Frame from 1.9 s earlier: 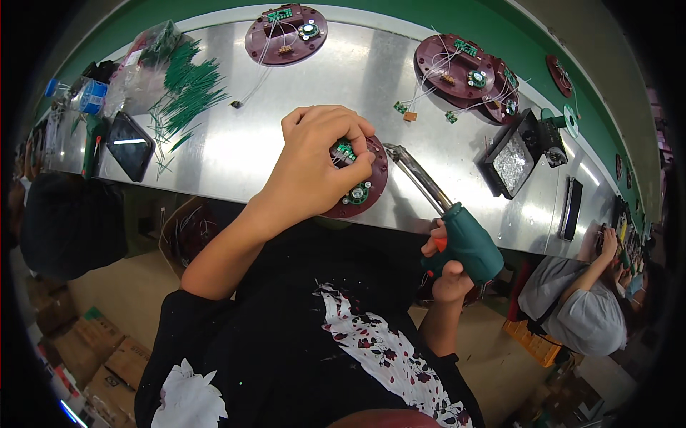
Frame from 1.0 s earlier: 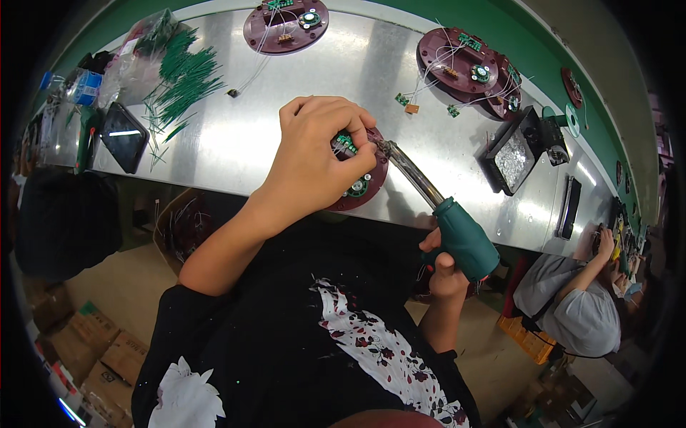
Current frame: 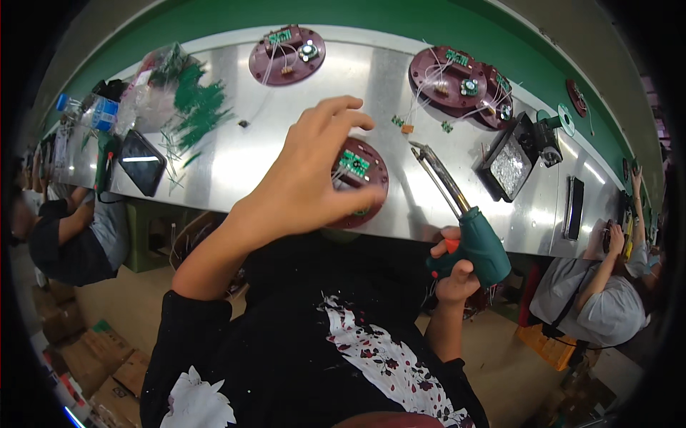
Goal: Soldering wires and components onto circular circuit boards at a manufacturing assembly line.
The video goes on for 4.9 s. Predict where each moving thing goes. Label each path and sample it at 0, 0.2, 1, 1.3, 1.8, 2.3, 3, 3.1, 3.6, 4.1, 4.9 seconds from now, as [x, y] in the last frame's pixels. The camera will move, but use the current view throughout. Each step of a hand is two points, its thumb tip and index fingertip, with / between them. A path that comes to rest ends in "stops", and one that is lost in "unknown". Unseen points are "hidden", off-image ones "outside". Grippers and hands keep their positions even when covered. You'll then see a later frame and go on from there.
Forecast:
green soldering gun: [478, 238] [479, 244] [487, 237] [493, 237] [492, 232] [492, 234] [485, 234] [484, 236] [453, 239] stops
maroon disc with circuit board: [349, 184] [344, 191] [553, 99] stops
maroon disc with circuit board: [287, 56] [287, 56] [299, 67] [334, 145] [334, 151] [334, 151] [354, 154] [353, 162] [357, 184] stops
left hand: [367, 181]/[365, 140] [339, 224]/[373, 159] [308, 92]/[294, 37] [345, 179]/[336, 111] [221, 120]/[219, 115] [222, 108]/[219, 105] [341, 129]/[338, 121] [344, 141]/[342, 129] [336, 166]/[355, 144] [349, 157]/[356, 146] [335, 173]/[358, 141]
right hand: [465, 272]/[453, 232] [466, 276]/[455, 232] [478, 269]/[463, 230] [483, 268]/[466, 231] [486, 260]/[467, 226] [486, 258]/[469, 226] [472, 259]/[459, 225] [472, 261]/[460, 225] [438, 268]/[435, 226] [421, 266]/[428, 233] [437, 270]/[431, 232]

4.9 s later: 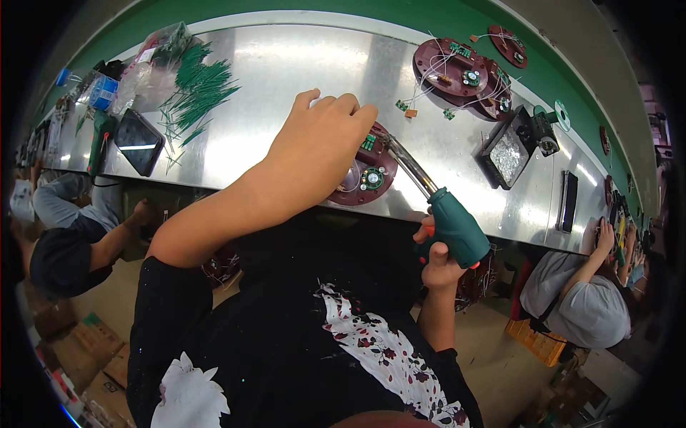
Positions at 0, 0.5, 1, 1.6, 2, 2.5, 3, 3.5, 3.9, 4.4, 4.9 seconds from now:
green soldering gun: [452, 219] [447, 220] [455, 221] [458, 218] [462, 218] [480, 219] [483, 220] [492, 229] [476, 228] [467, 231] [479, 226]
left hand: [337, 151]/[362, 119] [352, 131]/[360, 120] [339, 136]/[362, 118] [337, 134]/[337, 122] [355, 127]/[349, 118] [376, 139]/[375, 130] [367, 135]/[361, 132] [381, 150]/[372, 147] [367, 149]/[359, 145] stops
right hand: [440, 247]/[432, 212] [421, 243]/[431, 210] [436, 248]/[434, 209] [440, 244]/[436, 210] [445, 245]/[435, 212] [468, 247]/[448, 212] [470, 246]/[452, 210] [485, 254]/[461, 212] [469, 263]/[448, 214] [452, 259]/[440, 221] [469, 259]/[447, 213]

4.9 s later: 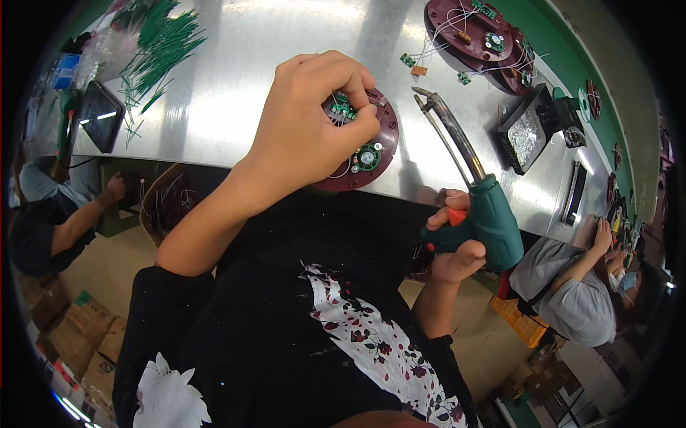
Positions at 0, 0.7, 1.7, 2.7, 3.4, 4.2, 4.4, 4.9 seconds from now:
green soldering gun: [491, 216] [526, 237] [514, 251] [532, 237] [541, 210] [498, 206] [491, 202] [456, 202]
maroon disc with circuit board: [349, 138] [350, 134] outside stops
maroon disc with circuit board: [469, 29] [469, 29] [469, 29] [337, 102] [327, 99] [339, 100] [338, 101] [346, 120]
left hand: [364, 113]/[353, 106] [361, 107]/[347, 103] [458, 3]/outside [328, 122]/[325, 42] [161, 53]/[157, 53] [338, 64]/[335, 59] [338, 69]/[335, 63] [342, 93]/[342, 84]
right hand: [478, 257]/[453, 194] [499, 258]/[504, 239] [491, 235]/[491, 224] [506, 225]/[502, 206] [518, 200]/[509, 178] [476, 223]/[467, 183] [467, 227]/[456, 181] [427, 236]/[425, 189]

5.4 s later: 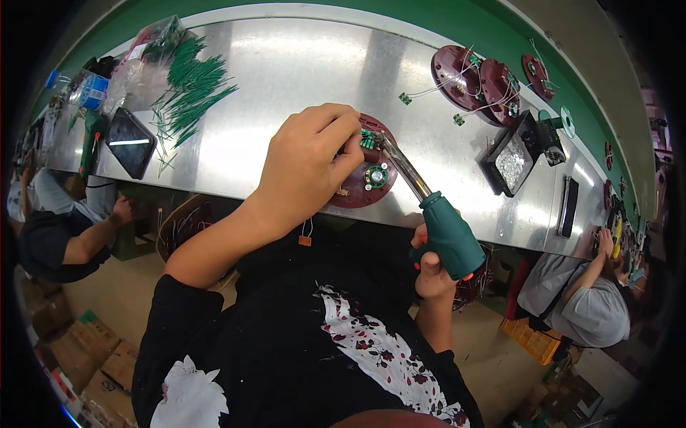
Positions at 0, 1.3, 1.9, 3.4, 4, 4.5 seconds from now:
green soldering gun: [446, 228] [449, 227] [455, 225] [472, 223] [473, 224] [464, 228]
maroon disc with circuit board: [355, 162] [353, 161] [337, 161] [342, 160] [347, 165] [347, 176]
left hand: [352, 138]/[351, 131] [347, 136]/[344, 129] [337, 124]/[332, 116] [340, 134]/[339, 123] [365, 137]/[358, 135] [361, 157]/[351, 155]
right hand: [420, 255]/[422, 220] [435, 255]/[425, 212] [439, 255]/[426, 214] [458, 254]/[445, 211] [460, 256]/[442, 213] [455, 264]/[437, 216]

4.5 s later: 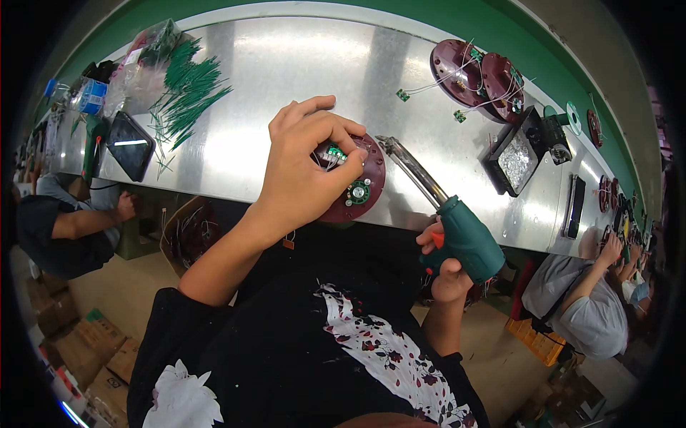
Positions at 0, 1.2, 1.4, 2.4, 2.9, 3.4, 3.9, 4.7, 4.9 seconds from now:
green soldering gun: [464, 230] [483, 229] [482, 228] [456, 232] [480, 227] [489, 228] [514, 249] [515, 279] [515, 269]
maroon disc with circuit board: [343, 177] [342, 178] [342, 178] [342, 177] [342, 178] [344, 173] outside outside outside
maroon disc with circuit board: [459, 72] [459, 72] [459, 72] [459, 72] [459, 72] [459, 72] [459, 72] [400, 80] [366, 142]
left hand: [357, 156]/[347, 155] [355, 154]/[346, 153] [356, 155]/[346, 153] [357, 154]/[347, 152] [356, 155]/[347, 152] [365, 179]/[357, 121] [386, 39]/outside [397, 117]/[417, 32] [359, 190]/[387, 103]
right hand: [454, 269]/[438, 217] [472, 261]/[452, 219] [470, 260]/[451, 218] [433, 263]/[432, 224] [470, 261]/[449, 217] [477, 259]/[453, 218] [510, 276]/[482, 234] [500, 302]/[491, 250] [498, 298]/[488, 239]

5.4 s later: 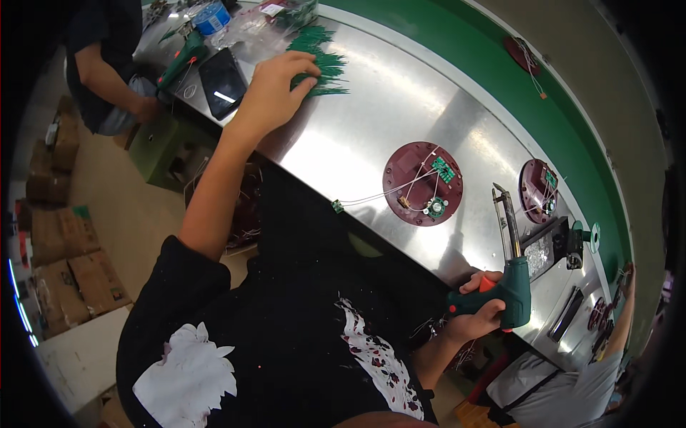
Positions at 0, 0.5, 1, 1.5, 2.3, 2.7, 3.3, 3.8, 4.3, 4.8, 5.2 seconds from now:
green soldering gun: [514, 287] [513, 293] [511, 293] [514, 294] [497, 295] [488, 291] [484, 291] [492, 299] [495, 299] [499, 301] [502, 298]
left hand: [310, 76]/[311, 67] [323, 71]/[324, 66] [391, 110]/[386, 99] [463, 147]/[460, 142] [448, 169]/[462, 160] [443, 170]/[457, 158] [442, 176]/[454, 164] [441, 174]/[452, 164] [443, 176]/[453, 164] [443, 166]/[453, 153] [440, 165]/[444, 157]
right hand: [503, 309]/[492, 271] [500, 313]/[491, 276] [497, 312]/[488, 274] [501, 313]/[489, 277] [481, 315]/[475, 276] [475, 303]/[445, 286] [469, 310]/[455, 280] [477, 314]/[446, 288] [481, 320]/[462, 278] [485, 321]/[472, 281] [489, 317]/[474, 277]

